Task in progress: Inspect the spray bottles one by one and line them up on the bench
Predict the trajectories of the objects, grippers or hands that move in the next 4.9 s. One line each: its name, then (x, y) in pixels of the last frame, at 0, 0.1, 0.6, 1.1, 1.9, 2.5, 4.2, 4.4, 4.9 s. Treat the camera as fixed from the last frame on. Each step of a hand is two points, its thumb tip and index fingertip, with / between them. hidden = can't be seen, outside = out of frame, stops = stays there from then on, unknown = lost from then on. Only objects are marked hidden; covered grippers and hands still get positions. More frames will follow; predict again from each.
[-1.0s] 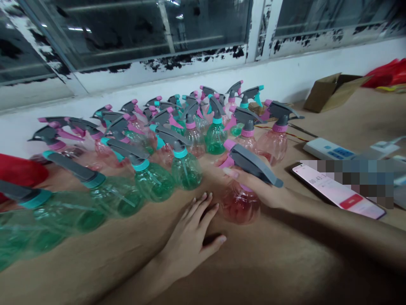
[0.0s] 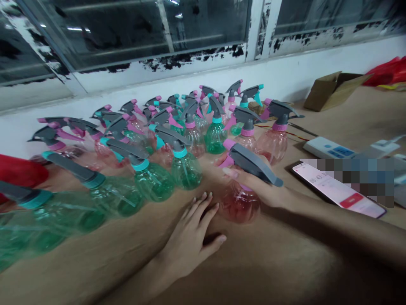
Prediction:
pink spray bottle with grey head: (241, 191) (241, 192) (243, 193) (243, 193) (243, 193) (245, 193) hidden (213, 158) (212, 155)

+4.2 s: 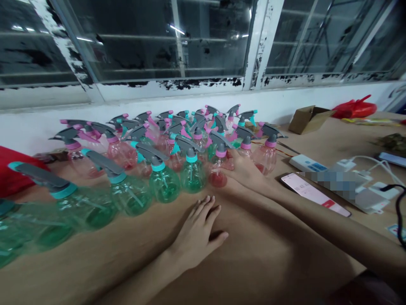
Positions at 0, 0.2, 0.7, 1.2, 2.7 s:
pink spray bottle with grey head: (245, 150) (245, 150) (245, 150) (244, 156) (226, 213)
left hand: (226, 235)/(220, 209) (227, 235)/(221, 209) (225, 234)/(220, 208) (224, 232)/(219, 208) (229, 236)/(214, 196)

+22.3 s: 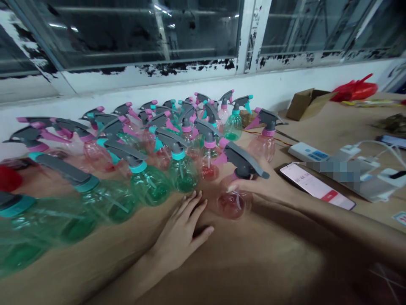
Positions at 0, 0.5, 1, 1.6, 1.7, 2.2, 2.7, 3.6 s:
pink spray bottle with grey head: (236, 190) (248, 185) (242, 157) (238, 148) stops
pink spray bottle with grey head: (264, 145) (264, 145) (264, 145) (264, 145) (264, 145) (261, 144) (286, 157) (257, 210)
left hand: (211, 228)/(206, 203) (217, 223)/(213, 204) (239, 216)/(235, 198) (243, 210)/(240, 192) (243, 209)/(240, 192) (244, 209)/(243, 192) (248, 206)/(249, 183) (261, 240)/(249, 191)
right hand: (225, 186)/(227, 171) (245, 192)/(248, 171) (241, 154)/(244, 141) (234, 149)/(240, 132) (243, 154)/(246, 136) (264, 134)/(265, 128) (290, 144)/(287, 144) (250, 195)/(246, 190)

